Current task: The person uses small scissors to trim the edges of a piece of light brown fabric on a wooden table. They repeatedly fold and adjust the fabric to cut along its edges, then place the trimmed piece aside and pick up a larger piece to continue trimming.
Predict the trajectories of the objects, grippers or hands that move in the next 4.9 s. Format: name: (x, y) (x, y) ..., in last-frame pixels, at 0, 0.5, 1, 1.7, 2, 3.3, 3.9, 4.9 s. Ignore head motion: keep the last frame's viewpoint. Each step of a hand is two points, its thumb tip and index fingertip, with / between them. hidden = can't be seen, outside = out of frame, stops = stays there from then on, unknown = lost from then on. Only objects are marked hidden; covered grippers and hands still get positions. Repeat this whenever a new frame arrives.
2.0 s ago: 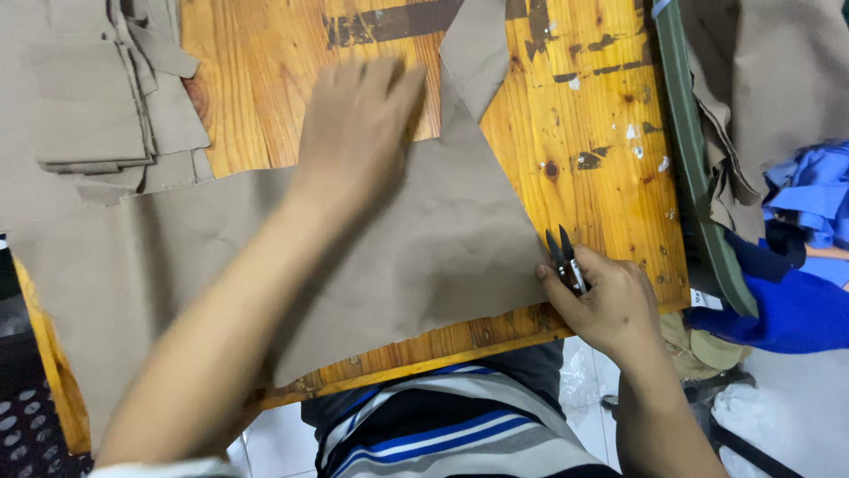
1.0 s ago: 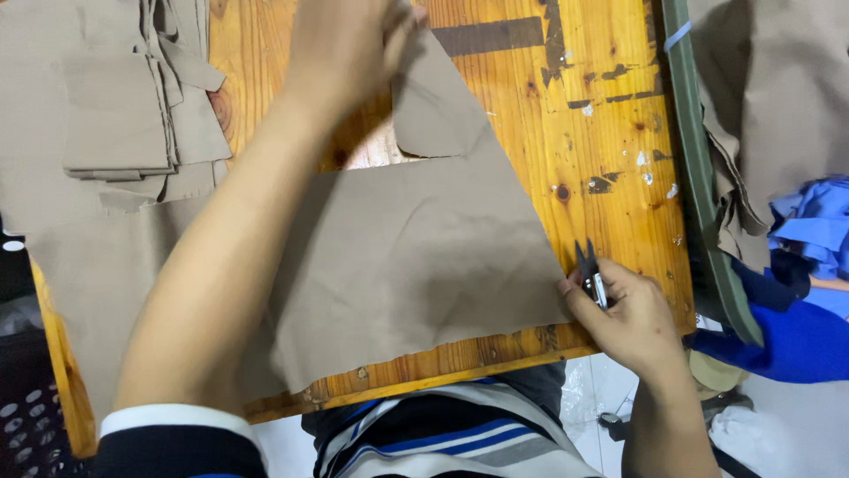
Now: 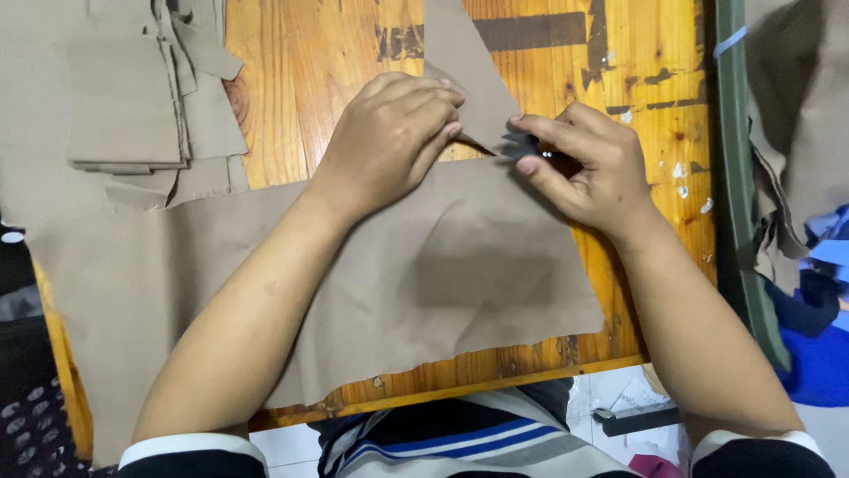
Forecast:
small black thread snips: (528, 147) (527, 150) (555, 136) (583, 123) (580, 103) (551, 168) (584, 141) (567, 144)
left hand: (459, 123)/(454, 117) (465, 128)/(452, 126) (462, 138)/(455, 139) (466, 152)/(452, 127) (464, 156)/(457, 97) (468, 172)/(484, 146) (485, 132)/(472, 131) (495, 156)/(474, 133)
right hand: (519, 157)/(518, 120) (503, 144)/(500, 144) (539, 139)/(529, 122) (567, 120)/(552, 105) (572, 113)/(555, 108) (514, 192)/(525, 158) (538, 137)/(543, 151) (564, 153)/(552, 139)

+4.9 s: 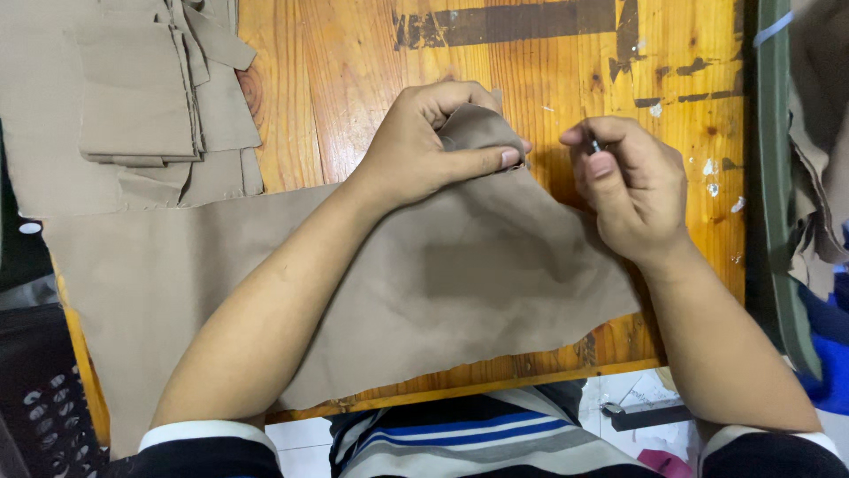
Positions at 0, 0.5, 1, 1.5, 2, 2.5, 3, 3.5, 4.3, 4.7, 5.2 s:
small black thread snips: (593, 143) (547, 153) (533, 164) stops
left hand: (517, 156)/(496, 132) (523, 137)/(490, 129) (517, 140)/(491, 127) (520, 143)/(490, 130) (520, 148)/(508, 133) (522, 151)/(509, 139) (525, 160)/(513, 148) (522, 178)/(522, 155) (524, 176)/(524, 151) (527, 176)/(526, 150) (529, 182)/(530, 157)
right hand: (590, 153)/(577, 138) (546, 170)/(551, 163) (529, 184)/(537, 171) (528, 189)/(536, 180) (533, 185)/(535, 180) (534, 181)/(532, 179) (539, 182)/(540, 179) (539, 178)/(532, 187) stops

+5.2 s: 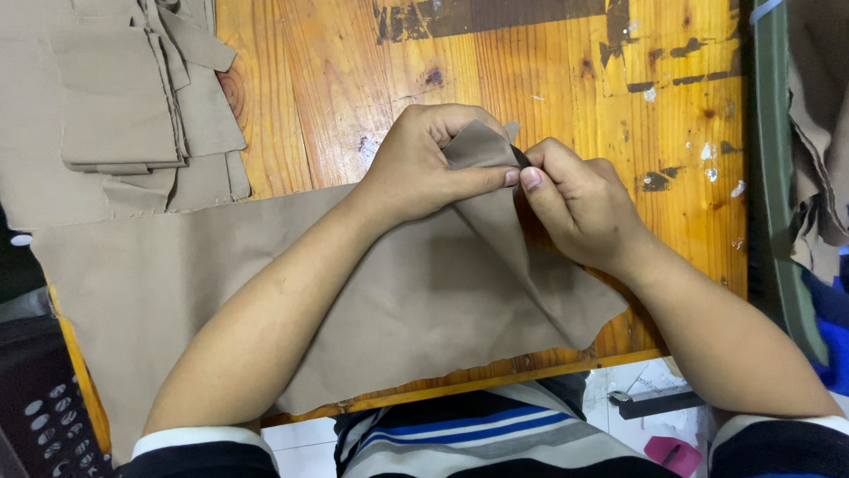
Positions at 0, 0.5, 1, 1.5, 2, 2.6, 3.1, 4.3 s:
left hand: (517, 175)/(518, 149) (509, 156)/(516, 150) (511, 157)/(523, 151) (509, 157)/(522, 147) (506, 159)/(522, 151) (513, 154)/(528, 144) (506, 155)/(515, 164) (509, 170)/(518, 184)

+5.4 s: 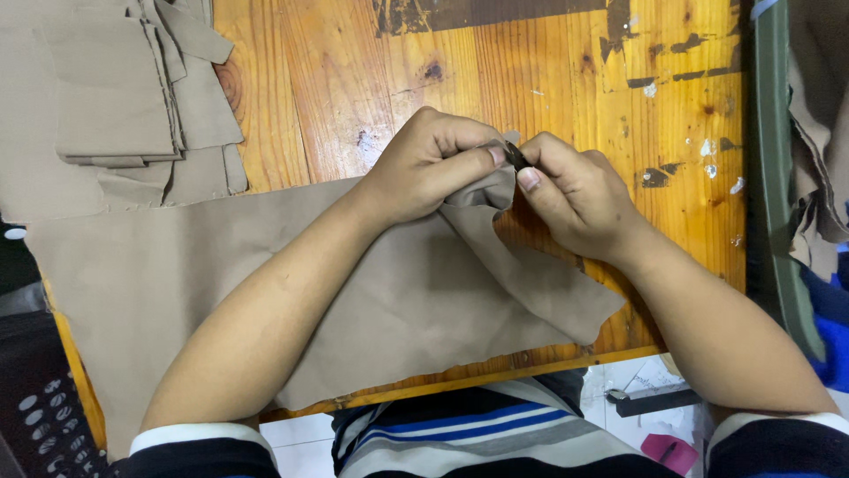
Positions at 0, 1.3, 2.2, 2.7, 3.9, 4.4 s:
small black thread snips: (516, 157) (513, 159) (550, 170) (689, 83) (641, 82) (650, 96)
left hand: (505, 156)/(482, 190) (508, 169)/(466, 202) (523, 201)/(527, 106) (501, 141)/(497, 78) (443, 107)/(470, 63) (489, 134)/(478, 96)
right hand: (527, 169)/(520, 180) (526, 167)/(519, 181) (517, 182)/(515, 179) (637, 102)/(636, 110) (577, 104)/(632, 103) (639, 89)/(641, 77)

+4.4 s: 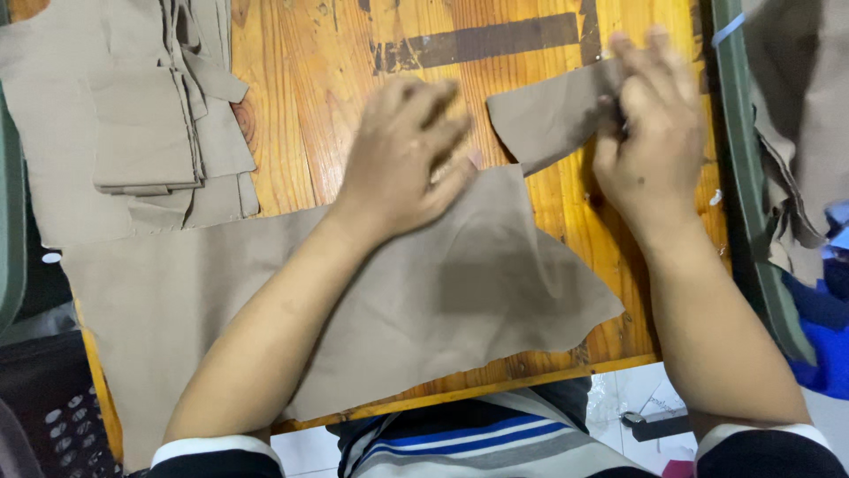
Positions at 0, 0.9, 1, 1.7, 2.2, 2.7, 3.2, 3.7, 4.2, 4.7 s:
small black thread snips: (618, 117) (582, 210) (582, 211) (531, 197) (527, 209) (511, 211) (504, 202) (497, 210) stops
large light brown fabric piece: (371, 295) (374, 309) (373, 311) (371, 313) (372, 314) (373, 310) (371, 310) (367, 310) stops
left hand: (472, 155)/(462, 122) (493, 213)/(500, 184) (496, 205)/(497, 202) (485, 197)/(493, 206) (491, 204)/(488, 218) (489, 188)/(486, 204) (489, 183)/(487, 195) (490, 183)/(484, 197) (484, 182)/(481, 195) (471, 204)/(480, 191)
right hand: (607, 111)/(609, 101) (547, 232)/(583, 220) (548, 240)/(582, 219) (542, 209)/(528, 204) (545, 220)/(524, 211) (528, 224)/(520, 218) (521, 214)/(510, 213) (513, 216)/(507, 220) (514, 216)/(512, 221) (512, 217)/(505, 219)

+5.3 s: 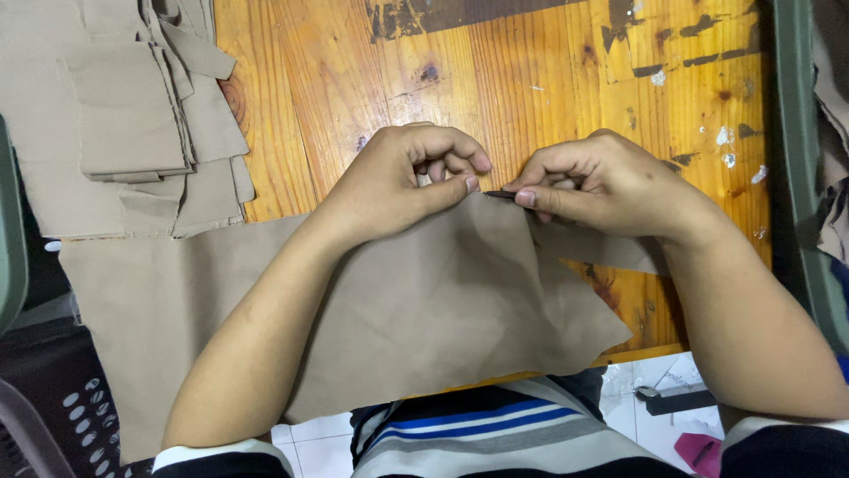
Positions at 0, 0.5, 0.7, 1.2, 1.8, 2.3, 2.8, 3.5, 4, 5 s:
small black thread snips: (504, 195) (507, 187) (489, 193) (479, 190) (485, 185) (576, 159) (592, 141) (513, 140) (492, 178) (465, 187)
large light brown fabric piece: (362, 308) (355, 308) (354, 307) (350, 307) (347, 310) (356, 308) (359, 306) (334, 317) (336, 309) (329, 311)
left hand: (474, 180)/(487, 171) (469, 178)/(481, 171) (468, 176)/(478, 170) (467, 174)/(477, 171) (457, 159)/(470, 150) (489, 220)/(479, 189) (462, 185)/(463, 188) (449, 195)/(461, 186) (445, 172)/(437, 189) (441, 177)/(438, 187)
right hand: (521, 204)/(517, 206) (522, 196)/(512, 192) (506, 201)/(500, 199) (489, 191)/(489, 200) (498, 187)/(498, 198) (554, 183)/(551, 154) (561, 181)/(571, 125) (509, 116)/(466, 139) (486, 195)/(473, 177) (470, 189)/(466, 183)

